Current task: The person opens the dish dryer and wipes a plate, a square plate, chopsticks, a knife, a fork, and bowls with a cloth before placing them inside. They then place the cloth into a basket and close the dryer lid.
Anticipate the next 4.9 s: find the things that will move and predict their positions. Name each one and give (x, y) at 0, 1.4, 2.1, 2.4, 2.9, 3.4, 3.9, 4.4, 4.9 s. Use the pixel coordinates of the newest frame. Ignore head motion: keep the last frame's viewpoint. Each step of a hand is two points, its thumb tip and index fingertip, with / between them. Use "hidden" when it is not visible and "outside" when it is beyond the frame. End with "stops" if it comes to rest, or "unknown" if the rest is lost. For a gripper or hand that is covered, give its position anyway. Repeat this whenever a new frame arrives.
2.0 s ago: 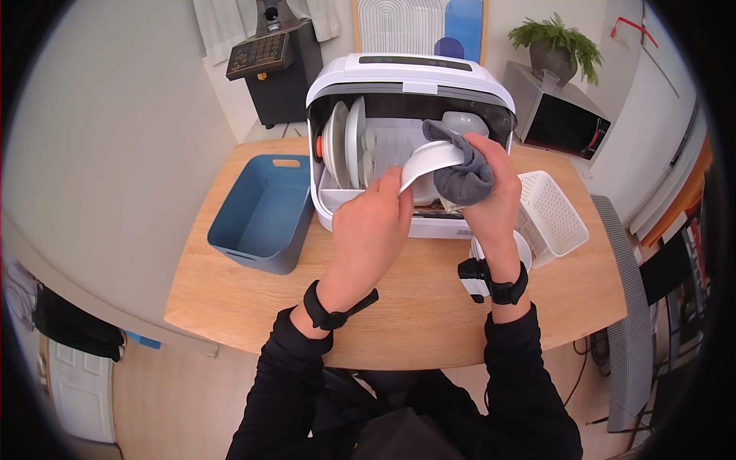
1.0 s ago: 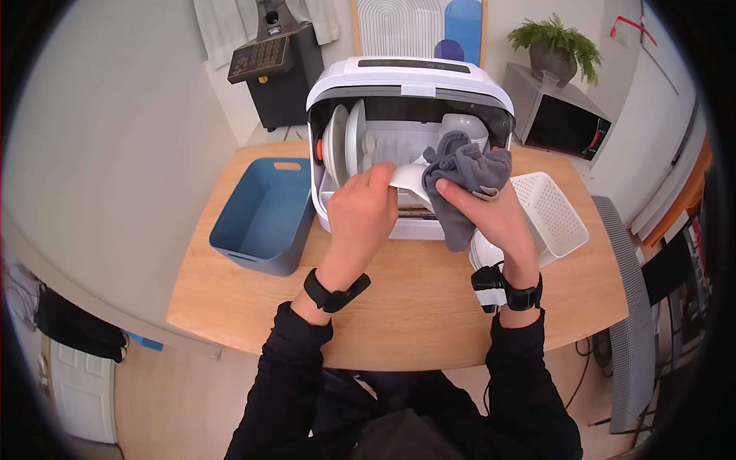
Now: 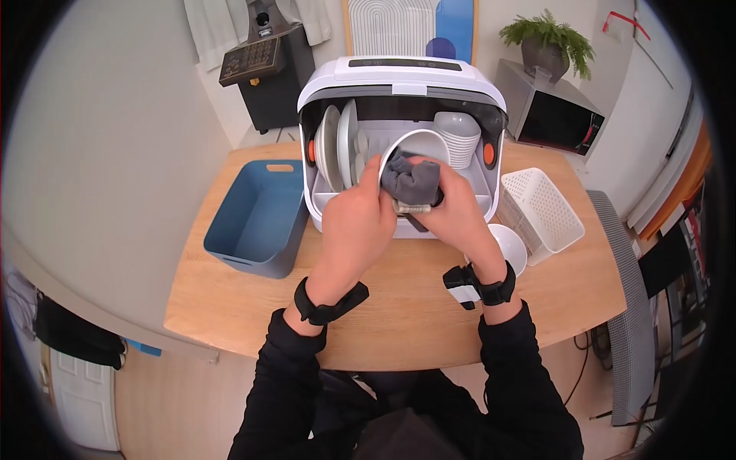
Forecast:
gray cloth: (412, 182) (493, 169) (497, 167) (509, 166) (512, 164) (421, 178) (398, 219) (435, 181) (461, 173)
white bowl with tab handle: (414, 159) (418, 172) (427, 168) stops
white bowl with tab handle: (503, 250) (503, 250) (503, 250) (503, 250) (504, 238) (404, 191) (402, 183) (412, 215) (436, 183)
left hand: (384, 189)/(378, 161) (409, 159)/(408, 145) (431, 160)/(433, 148) (482, 234)/(463, 228) (481, 223)/(470, 218) (374, 169)/(364, 164) (377, 179)/(375, 174) (390, 176)/(392, 169) (406, 194)/(408, 165)
right hand: (409, 201)/(414, 164) (503, 184)/(501, 160) (506, 181)/(506, 156) (511, 181)/(513, 158) (509, 182)/(515, 153) (428, 197)/(431, 161) (411, 226)/(396, 204) (422, 207)/(428, 160) (443, 183)/(459, 153)

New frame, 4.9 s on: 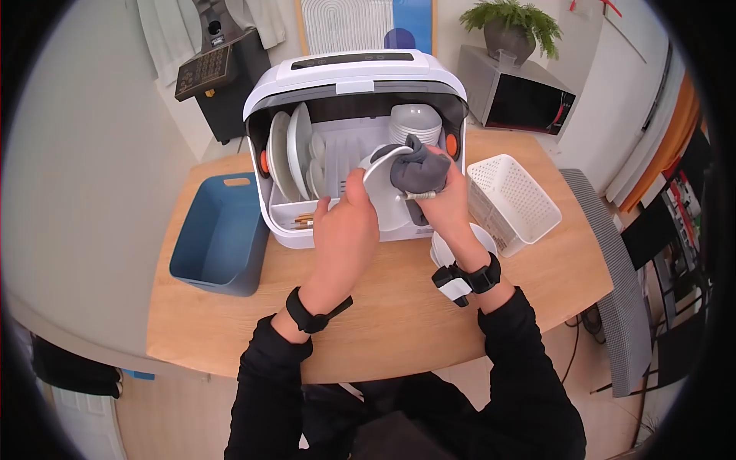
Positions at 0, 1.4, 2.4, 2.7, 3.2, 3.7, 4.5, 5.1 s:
gray cloth: (419, 171) (409, 198) (408, 204) (436, 188) (425, 194) (428, 168) (425, 173) (416, 193)
white bowl with tab handle: (388, 187) (378, 182) (379, 186) (376, 180) (406, 231) (377, 194) (375, 207) (365, 197)
left hand: (360, 200)/(358, 170) (352, 205)/(351, 188) (363, 205)/(358, 187) (346, 191)/(349, 170) (371, 199)/(377, 196) (347, 187)/(345, 177) (363, 183)/(355, 175) (340, 173)/(328, 179)
right hand: (399, 184)/(414, 150) (401, 194)/(399, 163) (408, 197)/(407, 161) (408, 203)/(406, 156) (414, 206)/(387, 177) (407, 180)/(410, 143) (399, 188)/(423, 147) (433, 205)/(415, 177)

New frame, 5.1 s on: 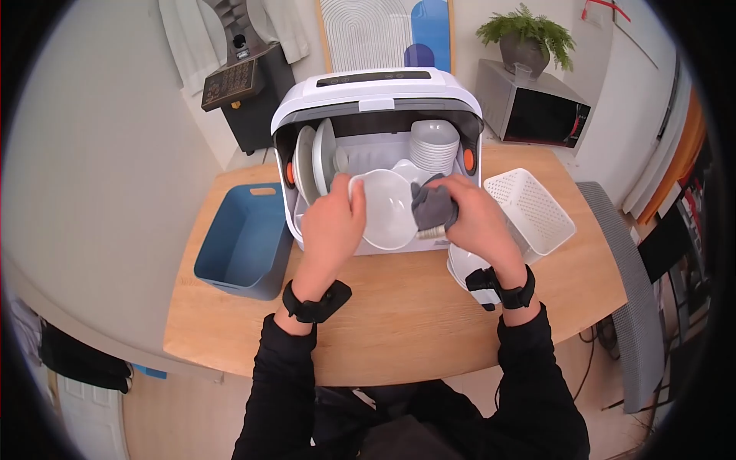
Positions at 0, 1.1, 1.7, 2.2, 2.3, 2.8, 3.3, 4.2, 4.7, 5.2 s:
gray cloth: (432, 205) (464, 186) (473, 181) (476, 178) (482, 176) (443, 190) (416, 221) (425, 177) (413, 201) (404, 193)
white bowl with tab handle: (385, 208) (403, 179) (409, 177) stops
white bowl with tab handle: (474, 262) (474, 262) (474, 262) (482, 258) (481, 255) (408, 251) (381, 260) (382, 199) (379, 206) (366, 181)
left hand: (362, 185)/(351, 191) (404, 159)/(395, 154) (452, 228)/(432, 223) (465, 245)/(449, 242) (467, 240)/(452, 240) (391, 227)/(377, 228) (374, 221)/(362, 218) (358, 203)/(361, 171) (379, 219)/(369, 181) (364, 197)/(349, 159)
right hand: (448, 217)/(432, 190) (475, 196)/(469, 169) (485, 194)/(480, 168) (486, 190)/(483, 166) (487, 189)/(486, 162) (435, 217)/(439, 165) (393, 221)/(395, 185) (401, 182)/(412, 156) (403, 201)/(405, 167) (389, 202)/(391, 176)

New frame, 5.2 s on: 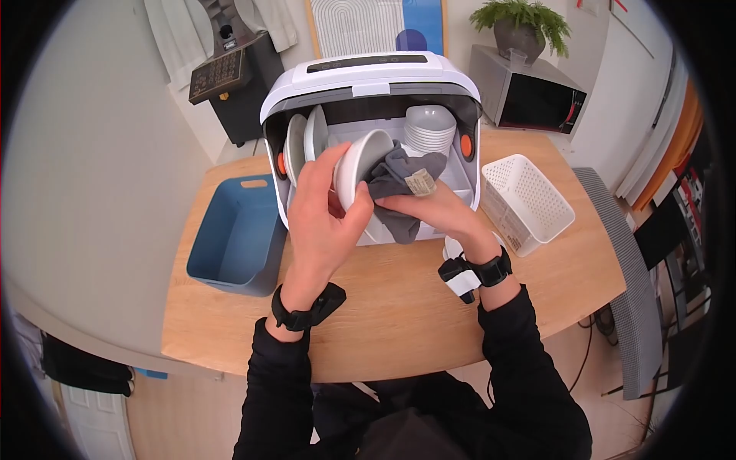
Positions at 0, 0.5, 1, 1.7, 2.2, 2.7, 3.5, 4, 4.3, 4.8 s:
gray cloth: (403, 182) (388, 189) (392, 189) (411, 176) (393, 171) (432, 149) (470, 143) (462, 153) (459, 151) (465, 149)
white bowl with tab handle: (363, 170) (364, 172) (378, 175) (379, 228) (372, 213) (366, 197) (399, 156) (402, 165) stops
left hand: (361, 187)/(344, 148) (371, 199)/(352, 156) (359, 204)/(362, 157) (356, 193)/(364, 182) (336, 191)/(350, 172) (333, 174)/(328, 165) (396, 130)/(399, 125) (402, 141)/(410, 132) (400, 143)/(407, 131) (385, 163)/(380, 148)
right hand: (388, 192)/(388, 164) (388, 214)/(379, 189) (407, 207)/(400, 189) (406, 185)/(387, 181) (385, 190)/(392, 182) (430, 153)/(427, 144) (471, 154)/(472, 154) (464, 161)/(471, 164) stops

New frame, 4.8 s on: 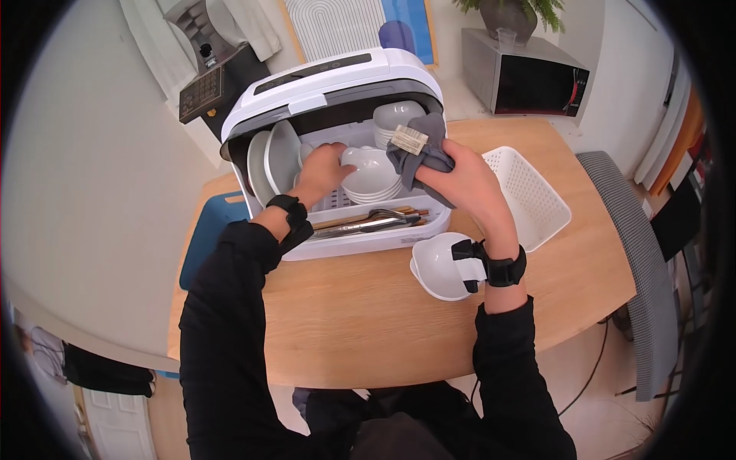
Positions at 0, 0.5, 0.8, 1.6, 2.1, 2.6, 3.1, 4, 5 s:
gray cloth: (420, 152) (421, 152) (413, 167) (450, 215) (349, 224) (347, 224) (353, 211) (376, 213) (355, 220)
white bowl with tab handle: (444, 264) (444, 264) (444, 264) (369, 253) (304, 275) (328, 263) (303, 222) (320, 208) (331, 216)
left hand: (352, 170)/(348, 155) (374, 177)/(370, 167) (422, 255)/(399, 258) (344, 243)/(333, 242) (292, 248)/(274, 243) (307, 256)/(303, 227) (301, 240)/(282, 205) (286, 232)/(281, 205) (280, 201)/(310, 201)
right hand: (416, 170)/(435, 164) (418, 173)/(438, 165) (418, 192)/(435, 177) (444, 248)/(447, 194) (324, 246)/(336, 198) (326, 247)/(333, 205) (324, 227)/(321, 216) (346, 203)/(358, 167) (346, 206)/(336, 176)

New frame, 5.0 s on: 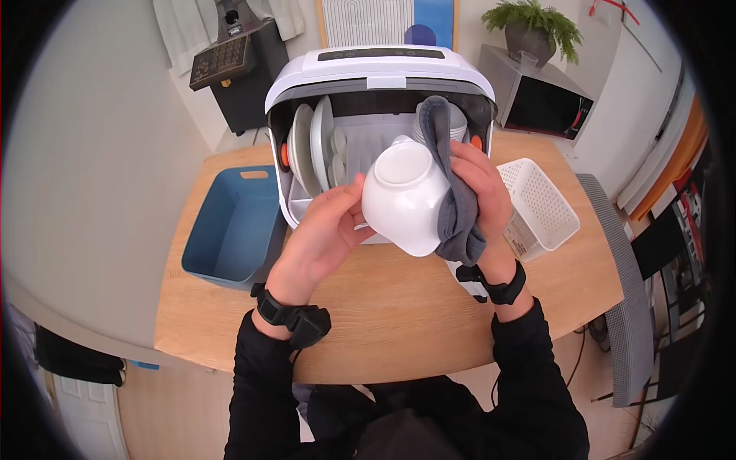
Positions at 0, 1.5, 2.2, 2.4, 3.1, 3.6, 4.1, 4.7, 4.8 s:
gray cloth: (455, 201) (451, 179) (509, 153) (508, 151) (504, 151) (488, 161) (444, 219) (394, 240) (403, 247)
white bowl with tab handle: (406, 198) (410, 195) (407, 159) (406, 157) (413, 159) stops
white bowl with tab handle: (471, 267) (471, 267) (471, 267) (471, 267) (471, 267) (475, 264) (390, 291) (372, 284) (372, 284)
left hand: (353, 175)/(383, 180) (381, 201)/(365, 186) (381, 138)/(372, 133) (385, 138)/(377, 133) (397, 142)/(390, 135) (456, 256)/(443, 261) (370, 262)/(364, 259) (368, 239)/(352, 245) (373, 236)/(359, 237)
right hand: (440, 187)/(450, 156) (436, 189)/(442, 160) (499, 158)/(516, 135) (498, 160)/(514, 138) (496, 166)/(512, 141) (489, 183)/(497, 144) (445, 241)/(435, 189) (384, 254)/(377, 218) (384, 249)/(381, 211)

